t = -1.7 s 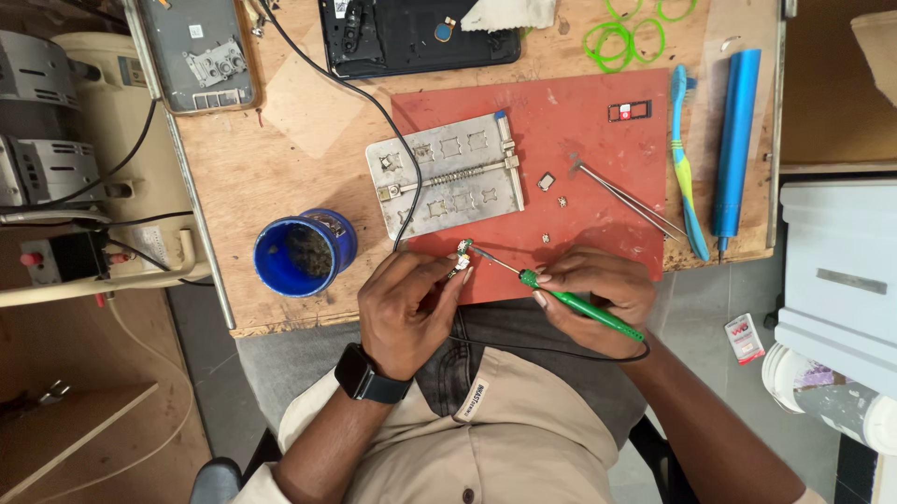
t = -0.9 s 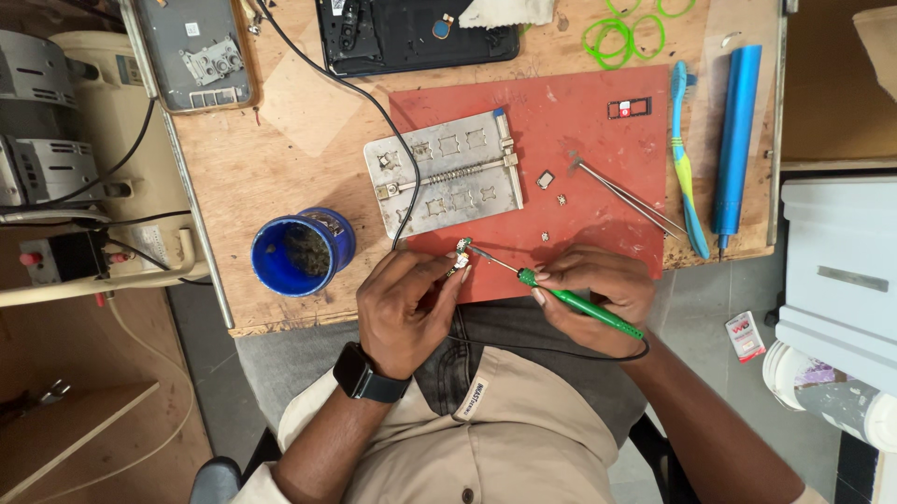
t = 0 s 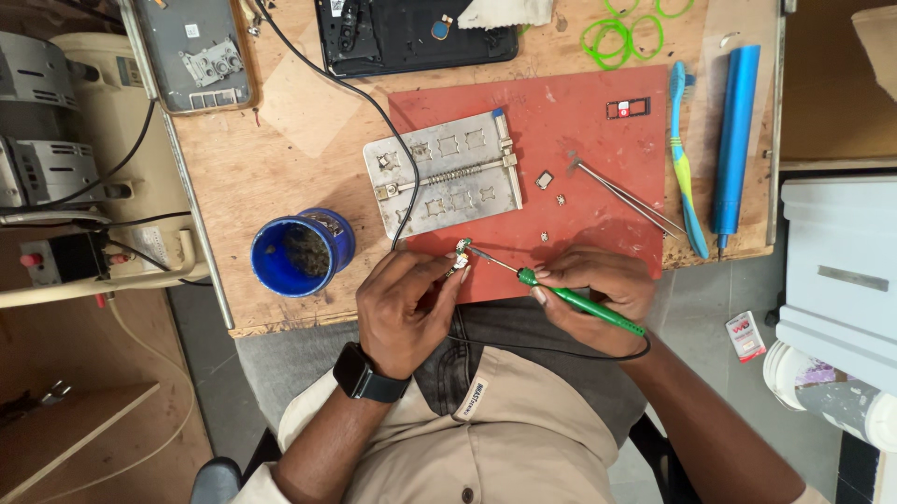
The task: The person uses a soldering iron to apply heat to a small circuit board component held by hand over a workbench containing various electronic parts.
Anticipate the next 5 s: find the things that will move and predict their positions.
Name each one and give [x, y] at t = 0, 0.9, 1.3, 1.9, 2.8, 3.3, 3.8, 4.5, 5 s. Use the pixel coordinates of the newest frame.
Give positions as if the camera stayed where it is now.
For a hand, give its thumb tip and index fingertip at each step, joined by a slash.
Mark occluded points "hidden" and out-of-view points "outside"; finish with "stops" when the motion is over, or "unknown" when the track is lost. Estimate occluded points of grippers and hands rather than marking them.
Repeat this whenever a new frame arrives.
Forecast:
green soldering iron: [561, 293] [561, 290] [560, 290] [561, 290] [560, 290] [560, 293] [563, 292] [560, 291] [607, 268]
right hand: [537, 289]/[542, 276] [540, 289]/[543, 274] [542, 289]/[543, 274] [540, 290]/[543, 275] [540, 290]/[543, 276] [539, 292]/[542, 278] [543, 291]/[541, 278] [540, 291]/[542, 276] [593, 268]/[600, 255]

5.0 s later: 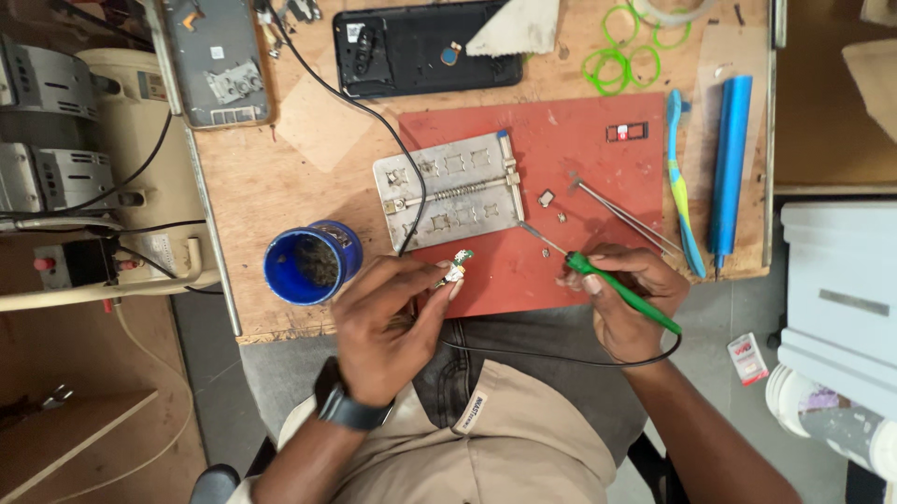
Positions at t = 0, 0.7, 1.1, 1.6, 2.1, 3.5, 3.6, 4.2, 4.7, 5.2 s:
green soldering iron: [603, 277] [599, 281] [597, 278] [593, 279] [594, 279] [576, 303] stops
small green circuit board: [455, 270] [495, 400] [494, 409] [494, 409] [494, 407] [469, 271] stops
left hand: [452, 282]/[443, 261] [493, 425]/[479, 370] [484, 433]/[474, 382] [494, 435]/[473, 389] [502, 435]/[478, 390] [465, 284]/[462, 266] stops
right hand: [589, 277]/[596, 265] [583, 281]/[589, 268] [582, 279]/[586, 265] [578, 278]/[582, 264] [577, 280]/[583, 266] [551, 294]/[564, 291] stops

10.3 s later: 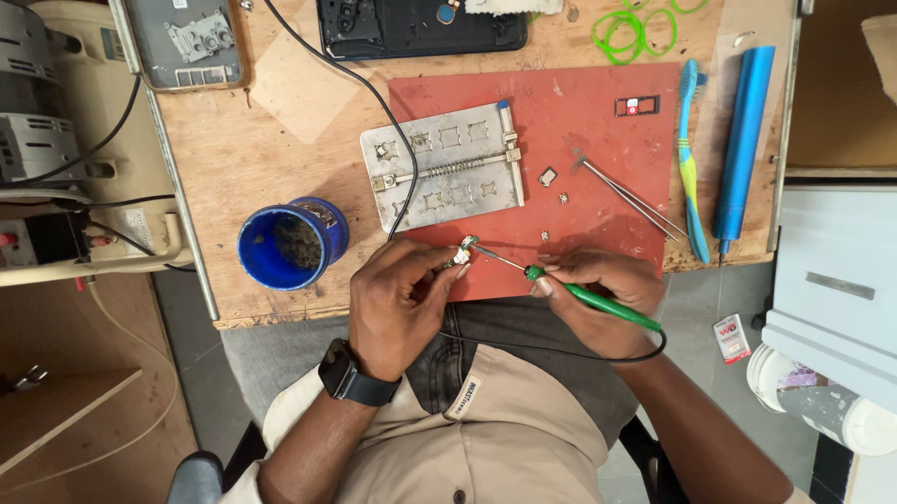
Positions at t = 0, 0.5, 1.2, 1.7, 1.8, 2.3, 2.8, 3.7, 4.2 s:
green soldering iron: [568, 287] [568, 287] [568, 287] [571, 286] [571, 286] [571, 285] [582, 280] [604, 272] [601, 271]
small green circuit board: [461, 255] [462, 255] [461, 255] [462, 255] [461, 255] [461, 255] [462, 254] [496, 415] [489, 420]
left hand: [458, 268]/[453, 249] [459, 268]/[454, 249] [458, 268]/[453, 250] [457, 269]/[454, 250] [457, 269]/[454, 250] [458, 268]/[455, 250] [458, 267]/[453, 248] [498, 429]/[472, 380] [484, 435]/[459, 392]
right hand: [545, 280]/[559, 280] [546, 277]/[558, 277] [545, 277]/[559, 278] [547, 273]/[559, 275] [547, 272]/[562, 275] [548, 273]/[560, 275] [560, 267]/[575, 272] [582, 259]/[592, 257] [579, 260]/[591, 260]

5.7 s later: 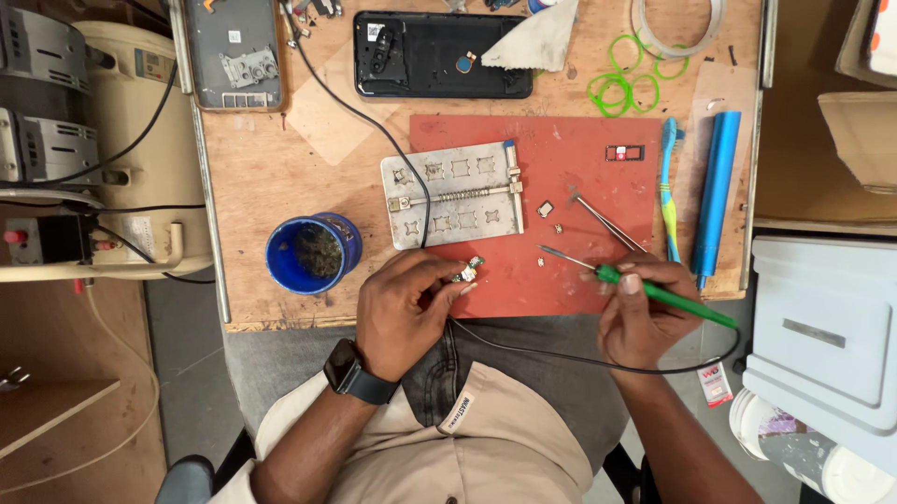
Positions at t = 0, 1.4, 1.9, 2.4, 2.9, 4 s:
green soldering iron: [642, 287] [645, 261] [647, 278] [574, 296] stops
right hand: [633, 277]/[634, 277] [633, 243]/[638, 245] [638, 256]/[642, 265] [558, 283]/[560, 286] [548, 283]/[550, 284] [551, 284]/[552, 282]

